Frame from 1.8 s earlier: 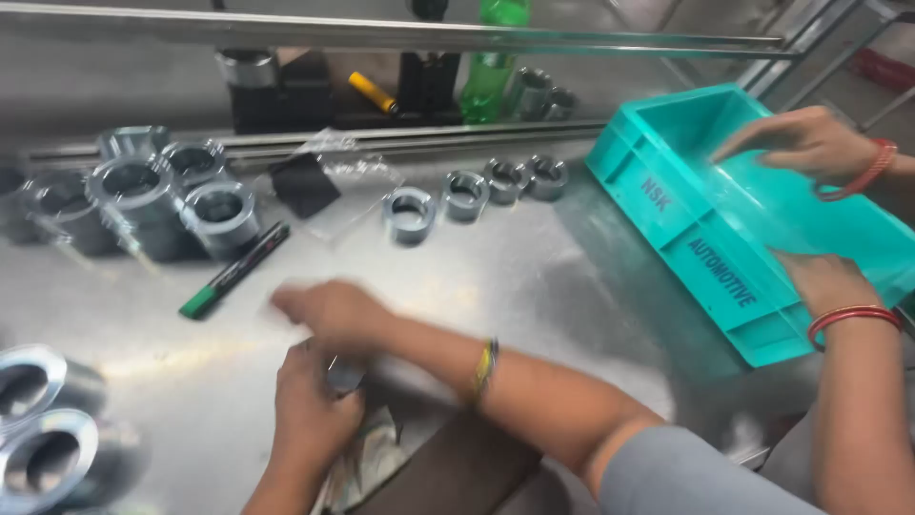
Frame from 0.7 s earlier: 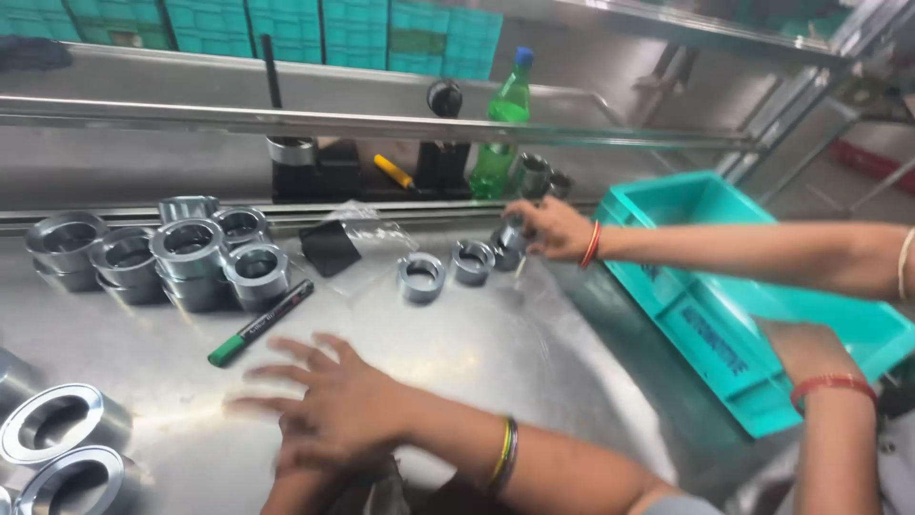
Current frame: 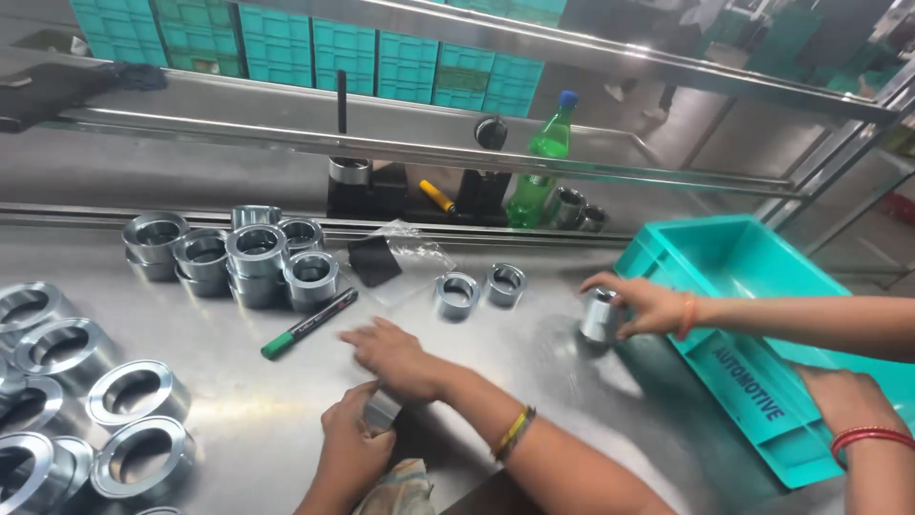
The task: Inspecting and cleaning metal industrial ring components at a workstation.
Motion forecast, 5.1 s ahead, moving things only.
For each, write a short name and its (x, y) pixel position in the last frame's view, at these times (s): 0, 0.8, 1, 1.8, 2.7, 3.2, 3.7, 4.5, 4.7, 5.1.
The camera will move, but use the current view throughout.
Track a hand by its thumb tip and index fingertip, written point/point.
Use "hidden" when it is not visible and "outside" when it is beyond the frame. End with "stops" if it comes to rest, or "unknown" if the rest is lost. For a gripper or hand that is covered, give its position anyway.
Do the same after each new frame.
shiny steel ring: (380, 409) (379, 405) hidden hidden (368, 399) (366, 401) (373, 397) (385, 390) (388, 397) (371, 392)
green scouring pad: hidden hidden hidden hidden hidden hidden hidden (413, 351) (413, 351) (407, 374)
left hand: (389, 417)/(380, 388) (386, 416)/(381, 401) (400, 428)/(393, 381) (407, 395)/(388, 368) (377, 405)/(375, 395) (377, 410)/(375, 375) (387, 409)/(376, 374) (399, 418)/(391, 381) (396, 417)/(388, 380) (383, 408)/(382, 387)
right hand: (368, 382)/(361, 362) (367, 388)/(355, 360) (351, 425)/(319, 373) (343, 415)/(317, 373) (356, 367)/(347, 328) (355, 378)/(338, 330) (358, 358)/(340, 326) (368, 422)/(380, 347) (409, 352)/(397, 361) (414, 404)/(406, 355)

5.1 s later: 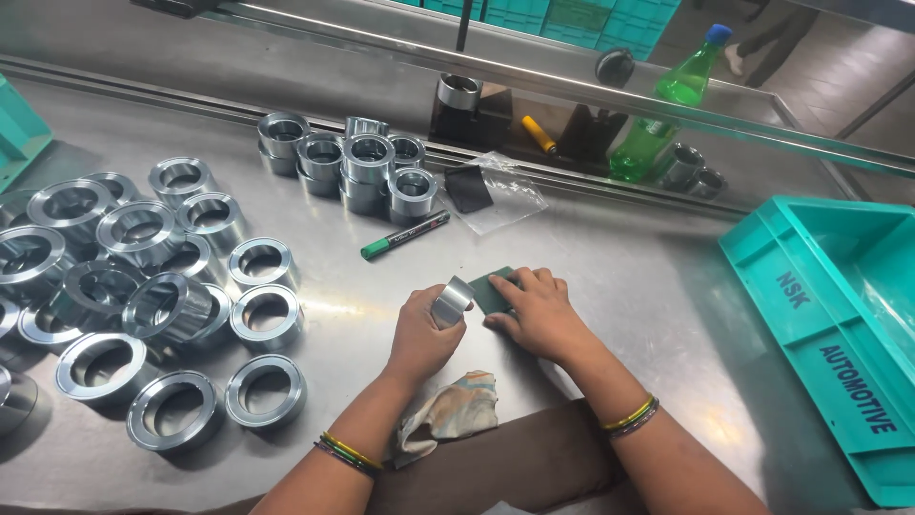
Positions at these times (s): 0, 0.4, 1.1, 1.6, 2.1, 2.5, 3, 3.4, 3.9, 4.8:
shiny steel ring: (452, 302) (456, 307) (464, 328) (448, 331) (459, 327) (468, 324) (455, 295) (470, 305) (492, 310) (478, 311)
green scouring pad: (492, 290) (524, 261) (475, 309) hidden hidden hidden (505, 303) (459, 324) (404, 349) (404, 349)
left hand: (461, 319)/(463, 300) (460, 327)/(458, 300) (464, 345)/(464, 319) (475, 349)/(468, 324) (480, 340)/(476, 309) (467, 341)/(469, 322) (458, 323)/(454, 285) (475, 332)/(477, 303) (494, 351)/(491, 301) (481, 340)/(482, 300)
right hand: (489, 322)/(489, 276) (567, 241)/(556, 240) (457, 266)/(438, 255) (437, 298)/(420, 264) (443, 316)/(412, 267) (464, 265)/(456, 244) (520, 288)/(517, 281) (485, 324)/(499, 270) (483, 313)/(491, 274) (490, 292)/(475, 274)

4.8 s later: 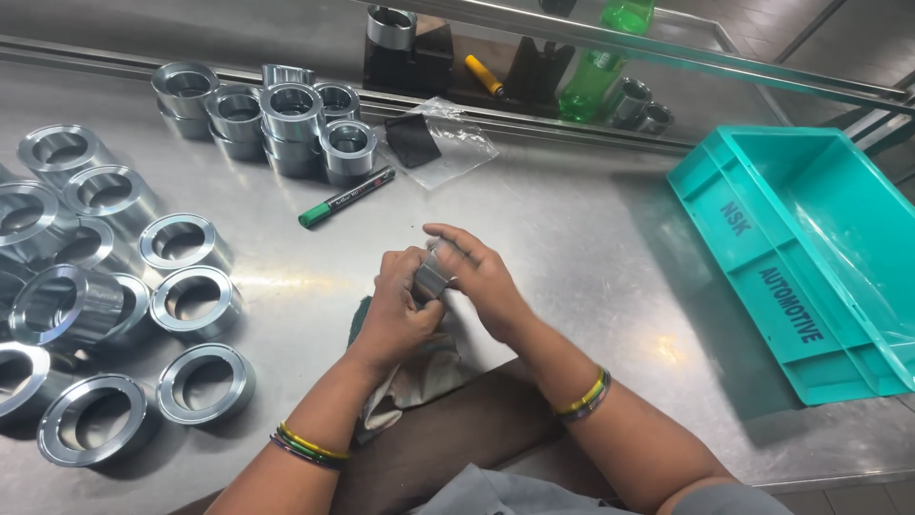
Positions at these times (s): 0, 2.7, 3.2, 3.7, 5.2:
shiny steel ring: (433, 272) hidden (522, 202) hidden (435, 241)
right hand: (444, 252)/(426, 233) (491, 271)/(490, 262) (449, 279)/(435, 255) (432, 231)/(425, 247) (461, 235)/(436, 242)

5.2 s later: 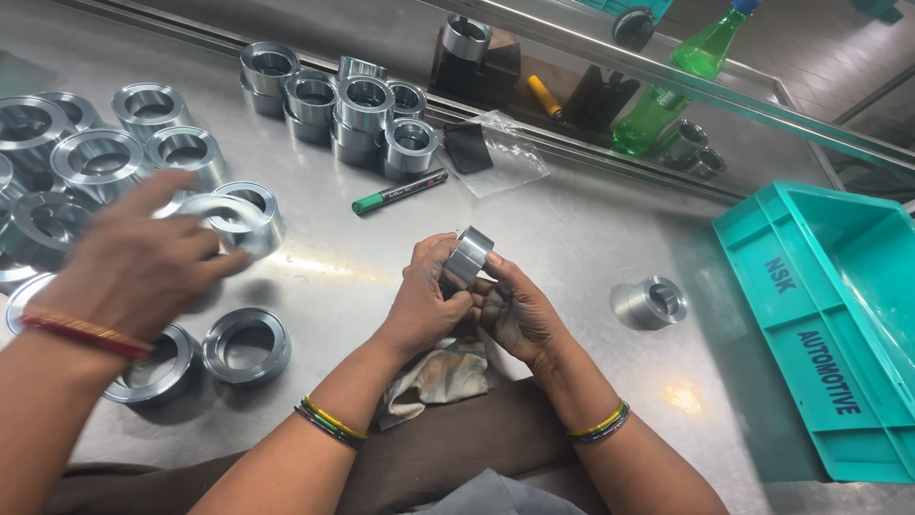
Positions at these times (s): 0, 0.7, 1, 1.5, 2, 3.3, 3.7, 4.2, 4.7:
shiny steel ring: (467, 256) (402, 224) (378, 214) (446, 261) hidden (456, 301) (476, 295) (456, 273) (460, 277)
green scouring pad: (408, 320) (408, 320) (398, 328) (529, 265) (442, 280) hidden hidden (572, 226) (555, 233)
left hand: (466, 293)/(465, 241) (434, 243)/(421, 219) (413, 226)/(393, 208) (455, 281)/(448, 248) (475, 326)/(477, 278) (472, 319)/(476, 277) (474, 323)/(478, 283) (466, 296)/(467, 269) (462, 304)/(459, 261)
right hand: (496, 255)/(468, 257) (443, 291)/(438, 274) (394, 339)/(403, 281) (547, 242)/(539, 231) (451, 249)/(457, 222) (439, 264)/(437, 232) (489, 231)/(492, 217) (498, 309)/(506, 265) (530, 253)/(554, 229)

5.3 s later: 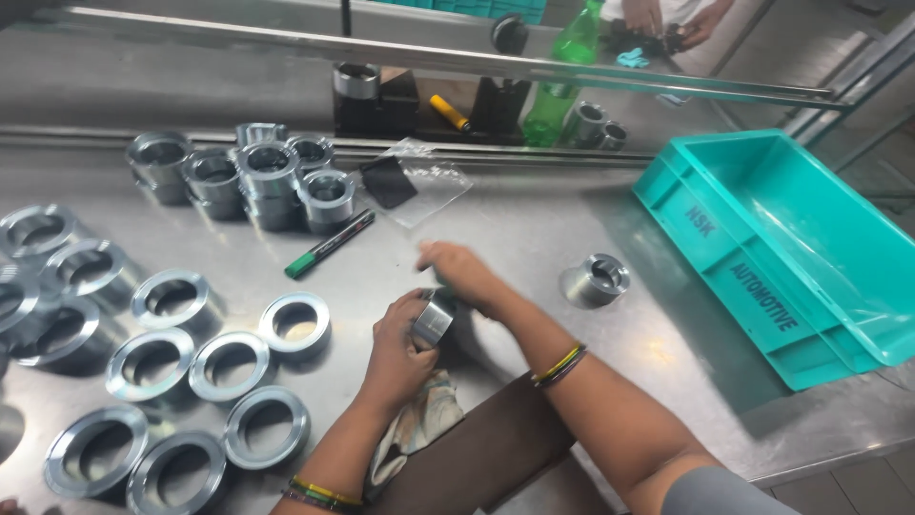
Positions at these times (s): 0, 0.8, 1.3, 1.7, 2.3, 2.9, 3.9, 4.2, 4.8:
shiny steel ring: (433, 318) (425, 322) (420, 324) hidden hidden hidden (441, 299) stops
green scouring pad: (450, 295) hidden hidden hidden hidden hidden (503, 199) stops
left hand: (430, 343)/(427, 301) (424, 348)/(414, 291) (419, 347)/(414, 299) (422, 341)/(415, 287) (424, 332)/(414, 278) (425, 340)/(415, 289) (442, 341)/(432, 286) (442, 338)/(431, 285) (440, 337)/(435, 291)
right hand: (426, 251)/(418, 270) (380, 308)/(367, 275) (388, 281)/(382, 245) (373, 329)/(355, 275) (384, 345)/(367, 309) (389, 303)/(377, 260) (448, 284)/(425, 280) (440, 302)/(429, 276) (444, 298)/(430, 273)

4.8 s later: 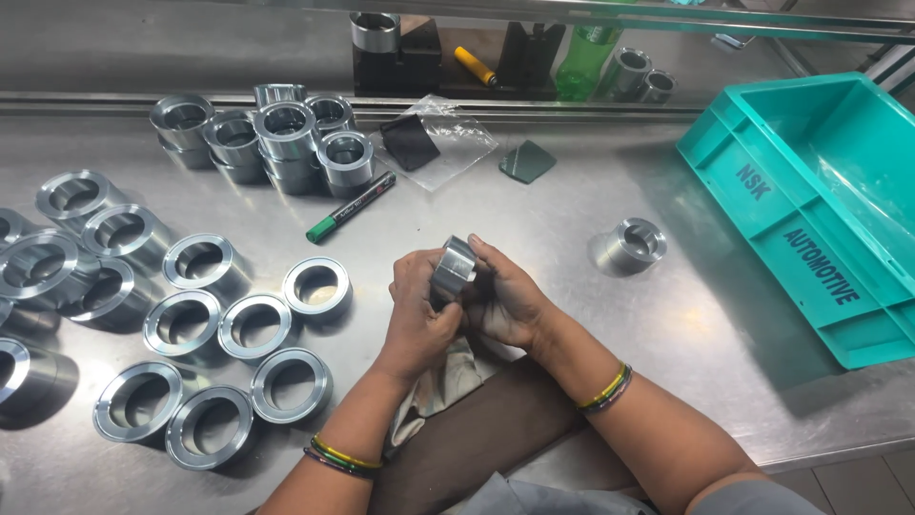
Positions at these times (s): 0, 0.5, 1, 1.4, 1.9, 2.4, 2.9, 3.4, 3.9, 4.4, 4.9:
shiny steel ring: (455, 269) (439, 262) (416, 287) (428, 290) (574, 213) (601, 196) stops
shiny steel ring: (317, 289) (317, 289) (317, 289) (317, 289) (320, 280) (372, 257) (400, 254) (407, 254) (414, 257) (430, 261) (410, 261)
small metal blade: (470, 276) (462, 285) (460, 285) hidden hidden hidden (423, 274) (430, 264) (440, 263) (454, 273) (448, 283)
left hand: (455, 306)/(449, 260) (451, 288)/(440, 256) (380, 254)/(409, 269) (380, 248)/(412, 261) (374, 281)/(328, 282) (392, 263)/(384, 262) (412, 291)/(406, 260) (417, 292)/(405, 250) (424, 294)/(408, 247) (442, 298)/(429, 252) (407, 263)/(410, 249)
right hand: (457, 266)/(445, 240) (475, 239)/(447, 258) (441, 269)/(429, 271) (472, 257)/(460, 276) (574, 241)/(580, 222) (548, 186)/(543, 181) (428, 231)/(389, 263) (427, 247)/(400, 249) (434, 250)/(415, 232) (443, 266)/(431, 237) (456, 248)/(437, 256)

